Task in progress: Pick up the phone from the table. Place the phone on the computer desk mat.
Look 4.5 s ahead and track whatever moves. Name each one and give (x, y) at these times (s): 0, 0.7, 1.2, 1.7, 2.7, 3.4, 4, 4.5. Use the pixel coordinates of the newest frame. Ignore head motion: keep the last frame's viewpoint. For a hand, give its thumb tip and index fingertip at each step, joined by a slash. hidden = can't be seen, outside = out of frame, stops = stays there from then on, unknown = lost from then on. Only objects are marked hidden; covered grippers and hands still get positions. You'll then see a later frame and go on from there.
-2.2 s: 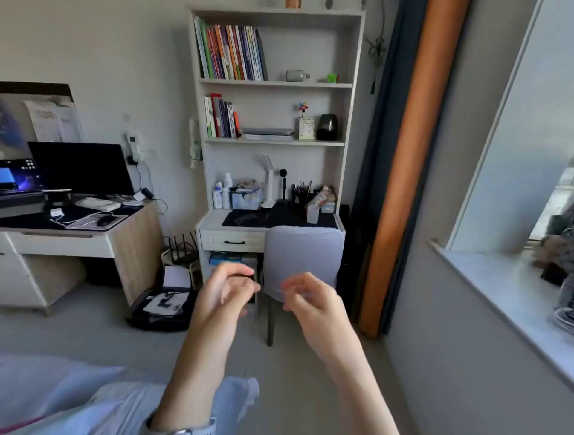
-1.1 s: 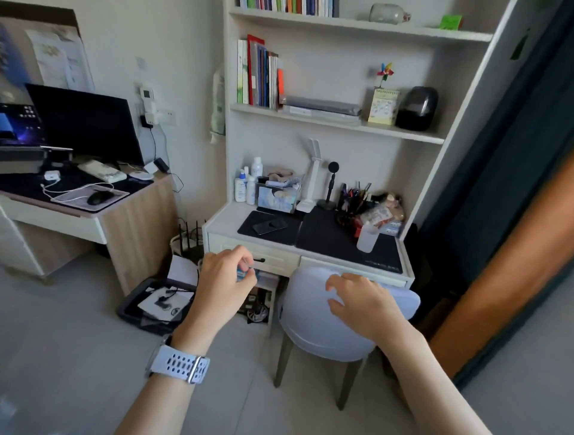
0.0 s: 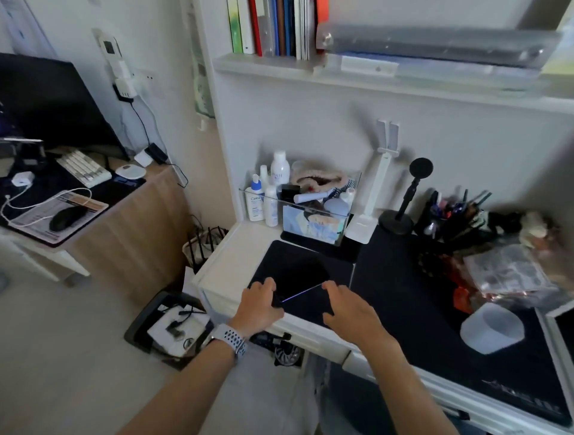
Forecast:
dark smartphone with purple back: (300, 281) (313, 280) (305, 249) (285, 207) outside outside outside outside
left hand: (281, 309)/(274, 290) (312, 292)/(307, 263) (322, 238)/(318, 241) (269, 192)/(294, 195) outside outside outside outside
right hand: (323, 310)/(323, 284) (324, 306)/(328, 282) (315, 250)/(321, 219) (293, 200)/(286, 189) outside outside outside outside

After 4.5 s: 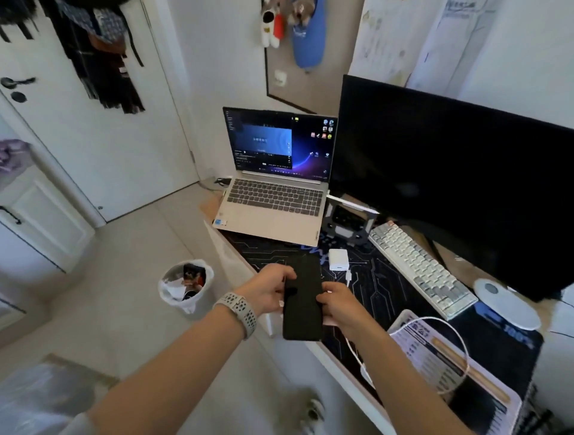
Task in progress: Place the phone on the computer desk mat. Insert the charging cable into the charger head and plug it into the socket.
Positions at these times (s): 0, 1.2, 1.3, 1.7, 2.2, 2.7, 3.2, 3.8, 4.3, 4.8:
dark smartphone with purple back: (302, 297) (312, 213) (312, 213) (312, 213) (312, 213) (312, 213) (312, 213) (312, 213) (312, 213) hidden
white USB charger head: (338, 259) (340, 259) (341, 262) (341, 270) (366, 237) (362, 211) (373, 182) (396, 165) (387, 148) (392, 142)
white charging cable: (457, 341) (457, 341) (457, 341) (457, 341) (450, 352) (457, 348) (411, 323) (382, 261) (376, 255) (402, 243)
left hand: (297, 281)/(296, 278) (325, 258)/(336, 247) (326, 255)/(345, 246) (331, 255)/(345, 258) (357, 237)/(376, 220) (355, 211)/(372, 190) (370, 183)/(385, 159) (390, 167)/(404, 139) (380, 152)/(392, 122) (381, 147)/(395, 114)
right hand: (319, 299)/(307, 295) (329, 270)/(327, 268) (337, 271)/(332, 270) (351, 282)/(348, 278) (356, 268)/(354, 268) (343, 273)/(357, 273) (381, 210)/(383, 205) (400, 157)/(405, 144) (390, 138)/(393, 130) (402, 138)/(399, 130)

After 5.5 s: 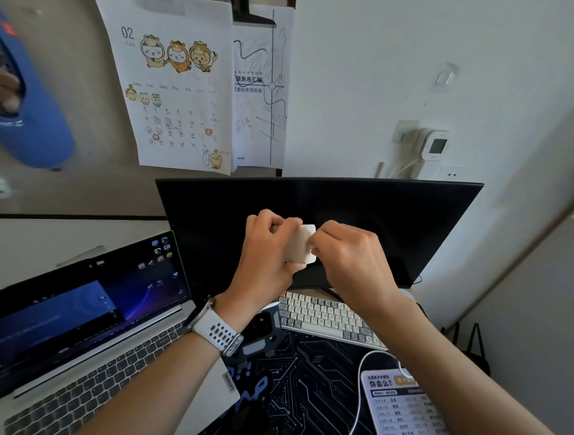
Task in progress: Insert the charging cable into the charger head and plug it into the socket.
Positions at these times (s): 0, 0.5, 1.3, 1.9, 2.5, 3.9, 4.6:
white USB charger head: (301, 244) (350, 231) (571, 173) (527, 182) (485, 178) hidden (564, 176)
white charging cable: (386, 355) (411, 364) (502, 313) (462, 309) (435, 311) (422, 326) (422, 326)
left hand: (298, 263)/(299, 223) (336, 246)/(352, 209) (536, 166)/(539, 177) (506, 182)/(512, 186) (473, 177)/(479, 177) (507, 170)/(496, 170) (516, 220)/(527, 208)
right hand: (341, 254)/(327, 257) (354, 231)/(355, 220) (545, 189)/(562, 177) (501, 193)/(515, 191) (467, 188)/(475, 188) (492, 175)/(495, 164) (483, 218)/(487, 193)

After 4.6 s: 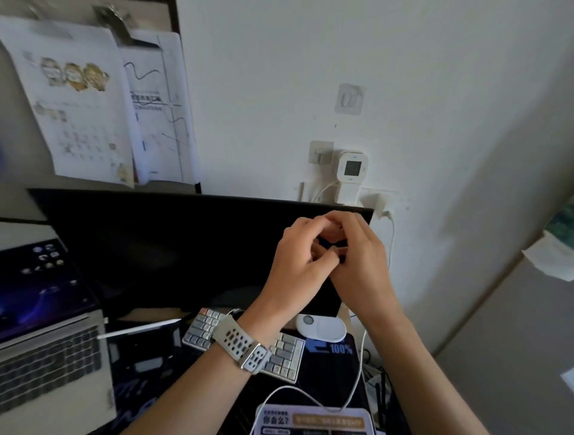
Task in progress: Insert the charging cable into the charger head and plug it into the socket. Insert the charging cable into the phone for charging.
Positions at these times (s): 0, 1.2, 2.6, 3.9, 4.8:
dark smartphone with purple back: hidden outside (114, 389) (36, 333) (63, 332)
white charging cable: (359, 377) (347, 397) (354, 350) outside outside
left hand: (337, 250)/(349, 238) outside (125, 428)/(120, 360) (65, 366)/(39, 294) (97, 365)/(72, 296)
right hand: (319, 246)/(319, 220) outside (163, 340)/(153, 339) (53, 343)/(52, 356) (93, 334)/(102, 343)

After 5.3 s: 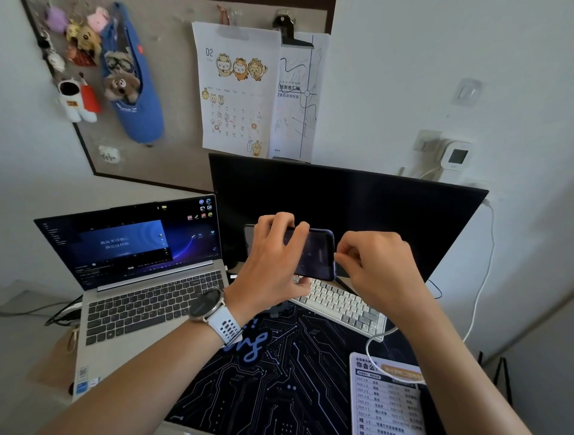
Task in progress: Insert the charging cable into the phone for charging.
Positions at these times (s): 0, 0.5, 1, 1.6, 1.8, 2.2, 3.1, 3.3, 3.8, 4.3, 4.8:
dark smartphone with purple back: (291, 251) (301, 248) (315, 233) (311, 239) (310, 239) (304, 251) (310, 249) (310, 249) (312, 248) (312, 249) (302, 258)
white charging cable: (413, 381) (421, 361) (450, 347) (435, 335) (434, 335) (431, 346) (430, 340) (429, 338) (431, 339) (430, 339) (430, 351)
left hand: (307, 277)/(303, 229) (293, 270)/(324, 234) (296, 236)/(287, 219) (283, 217)/(293, 219) (282, 218)/(296, 218) (294, 250)/(300, 237) (289, 265)/(311, 227) (289, 266)/(311, 225) (291, 266)/(314, 224) (291, 265)/(313, 223) (285, 274)/(303, 241)
right hand: (337, 249)/(339, 257) (341, 250)/(331, 249) (348, 264)/(342, 254) (339, 263)/(327, 249) (337, 263)/(326, 249) (324, 268)/(310, 266) (327, 269)/(310, 266) (328, 270)/(309, 264) (330, 269)/(311, 265) (332, 271)/(312, 267) (327, 281)/(318, 249)

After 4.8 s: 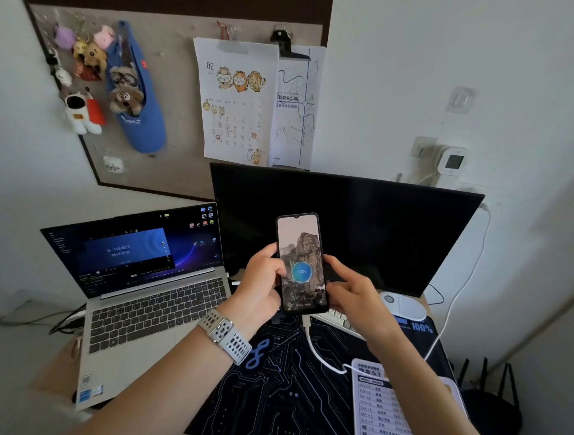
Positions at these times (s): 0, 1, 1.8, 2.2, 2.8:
dark smartphone with purple back: (301, 264) (300, 272) (298, 346) (299, 368) (296, 373)
white charging cable: (428, 354) (426, 358) (428, 371) (432, 370) (431, 375)
left hand: (284, 279)/(302, 246) (285, 281)/(301, 257) (291, 340)/(285, 335) (294, 359)/(292, 354) (295, 367)/(286, 358)
right hand: (326, 286)/(317, 255) (318, 290)/(316, 257) (315, 368)/(308, 340) (317, 390)/(310, 364) (304, 393)/(297, 379)

